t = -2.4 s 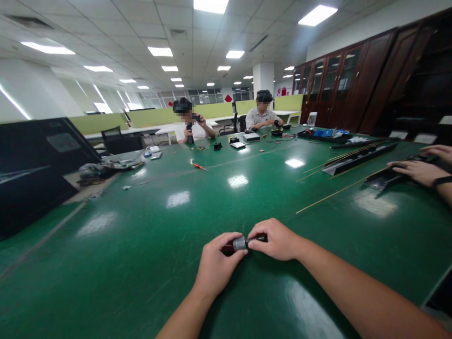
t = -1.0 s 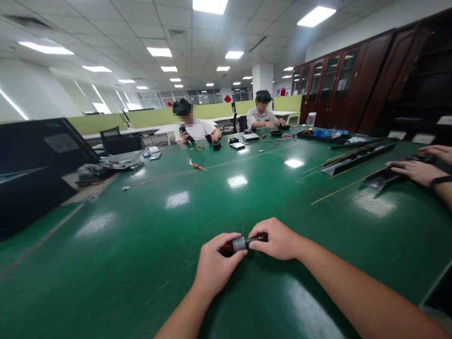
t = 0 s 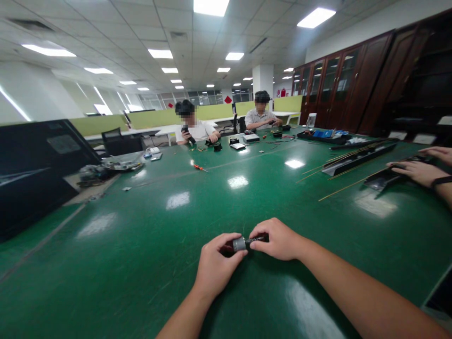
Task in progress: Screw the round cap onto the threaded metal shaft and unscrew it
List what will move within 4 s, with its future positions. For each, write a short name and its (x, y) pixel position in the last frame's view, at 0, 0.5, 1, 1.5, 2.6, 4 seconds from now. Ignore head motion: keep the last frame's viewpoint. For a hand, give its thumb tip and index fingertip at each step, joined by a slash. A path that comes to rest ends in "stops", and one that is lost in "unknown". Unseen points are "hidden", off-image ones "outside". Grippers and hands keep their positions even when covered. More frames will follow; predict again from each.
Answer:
metal cylinder with threaded shaft: (240, 244) (240, 243) (239, 244) (239, 243) (237, 240) (234, 237)
left hand: (243, 251)/(243, 238) (243, 250)/(242, 238) (243, 249)/(241, 237) (242, 249)/(241, 236) (241, 246)/(238, 233) (237, 243)/(235, 230)

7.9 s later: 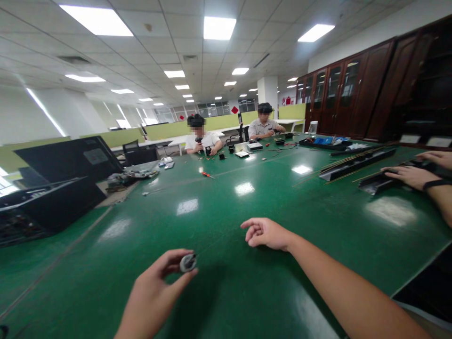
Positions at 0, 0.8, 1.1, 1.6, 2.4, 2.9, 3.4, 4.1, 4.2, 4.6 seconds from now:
right hand: (250, 247)/(241, 230) (251, 247)/(243, 234) (249, 245)/(243, 239) stops

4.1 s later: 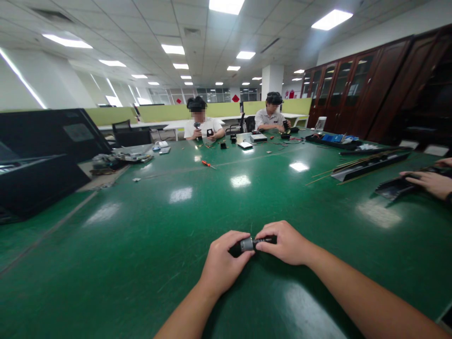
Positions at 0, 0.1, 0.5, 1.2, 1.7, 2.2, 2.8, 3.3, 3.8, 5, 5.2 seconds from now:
right hand: (257, 246)/(254, 245) (257, 246)/(254, 245) (258, 246)/(255, 245) (259, 245)/(256, 245) (259, 244)/(256, 244) (259, 244)/(256, 244) (260, 244)/(257, 244) (262, 243)/(258, 242) (263, 242)/(259, 241) (263, 239)/(261, 238) (263, 238)/(261, 238)

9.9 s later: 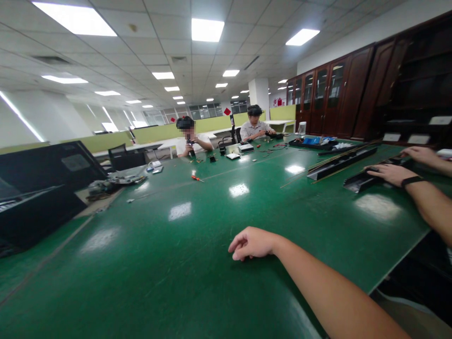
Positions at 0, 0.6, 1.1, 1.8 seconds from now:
right hand: (234, 263)/(229, 256) (241, 252)/(232, 247) (247, 247)/(235, 236) (237, 251)/(231, 244)

